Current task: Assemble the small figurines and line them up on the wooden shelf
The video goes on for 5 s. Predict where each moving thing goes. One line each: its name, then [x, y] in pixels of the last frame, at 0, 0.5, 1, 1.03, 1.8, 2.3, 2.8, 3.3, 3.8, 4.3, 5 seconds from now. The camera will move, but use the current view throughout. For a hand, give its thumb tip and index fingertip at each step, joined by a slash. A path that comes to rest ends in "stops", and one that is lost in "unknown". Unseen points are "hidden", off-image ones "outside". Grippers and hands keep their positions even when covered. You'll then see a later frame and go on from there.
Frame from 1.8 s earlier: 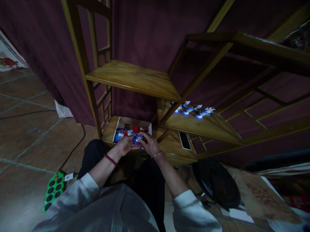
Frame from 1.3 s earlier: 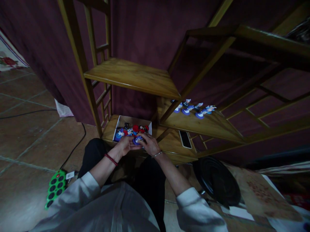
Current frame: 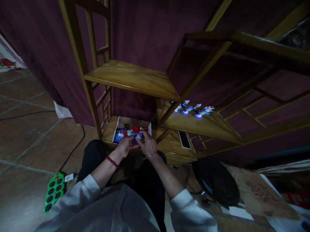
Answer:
small purple and white figurine: [138, 137] [138, 134] [138, 133] [138, 133] [142, 129] stops
left hand: [134, 137]/[136, 137] [132, 133]/[134, 133] [133, 133]/[134, 132] [133, 133]/[135, 132] [138, 130]/[139, 126] [138, 128]/[138, 123] [138, 128]/[138, 124] [138, 128]/[138, 125] stops
right hand: [138, 138]/[139, 133] [138, 136]/[138, 131] [138, 134]/[138, 130] [138, 134]/[139, 130] [143, 131]/[145, 129] stops

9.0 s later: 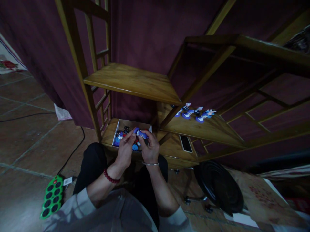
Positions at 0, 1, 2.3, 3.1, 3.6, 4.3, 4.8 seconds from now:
small purple and white figurine: [140, 133] [132, 132] [136, 131] stops
left hand: [136, 134]/[137, 129] [130, 132]/[130, 131] [131, 135]/[131, 132] [132, 133]/[132, 128] stops
right hand: [141, 136]/[141, 132] [133, 134]/[131, 131] [135, 132]/[137, 127] stops

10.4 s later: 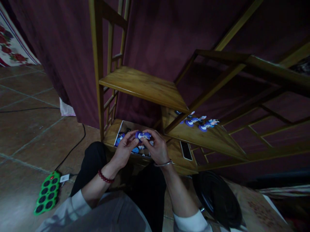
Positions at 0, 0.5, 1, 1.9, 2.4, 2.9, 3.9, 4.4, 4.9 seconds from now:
small purple and white figurine: [143, 135] [143, 135] [144, 136] [144, 137] [144, 137] [144, 137] [157, 143] [168, 148] [181, 150]
left hand: [139, 139]/[139, 132] [138, 139]/[139, 132] [137, 139]/[139, 133] [138, 139]/[139, 133] [139, 139]/[140, 133] [139, 139]/[139, 134] [154, 144]/[152, 139] [168, 150]/[164, 145] [181, 152]/[177, 148]
right hand: [143, 138]/[142, 132] [143, 138]/[143, 132] [144, 138]/[143, 132] [143, 139]/[143, 133] [144, 139]/[143, 134] [144, 139]/[143, 133] [156, 145]/[156, 139] [167, 151]/[166, 144] [181, 153]/[179, 146]

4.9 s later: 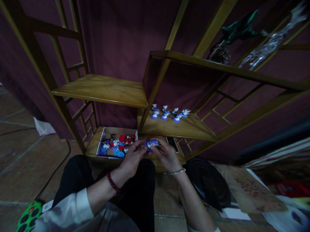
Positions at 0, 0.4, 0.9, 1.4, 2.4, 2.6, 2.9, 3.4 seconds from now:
small purple and white figurine: [151, 144] [161, 141] [171, 136] [178, 135] [187, 130] [189, 129] [192, 126] [193, 124]
left hand: [149, 146]/[147, 143] [160, 144]/[157, 140] [170, 138]/[165, 136] [174, 138]/[172, 134] [184, 137]/[187, 132] [184, 137]/[189, 132] [186, 135]/[191, 130] [188, 136]/[194, 129]
right hand: [151, 147]/[151, 141] [161, 145]/[160, 140] [170, 142]/[170, 135] [176, 141]/[176, 133] [186, 135]/[187, 130] [187, 133]/[187, 129] [189, 130]/[190, 127] [191, 128]/[192, 125]

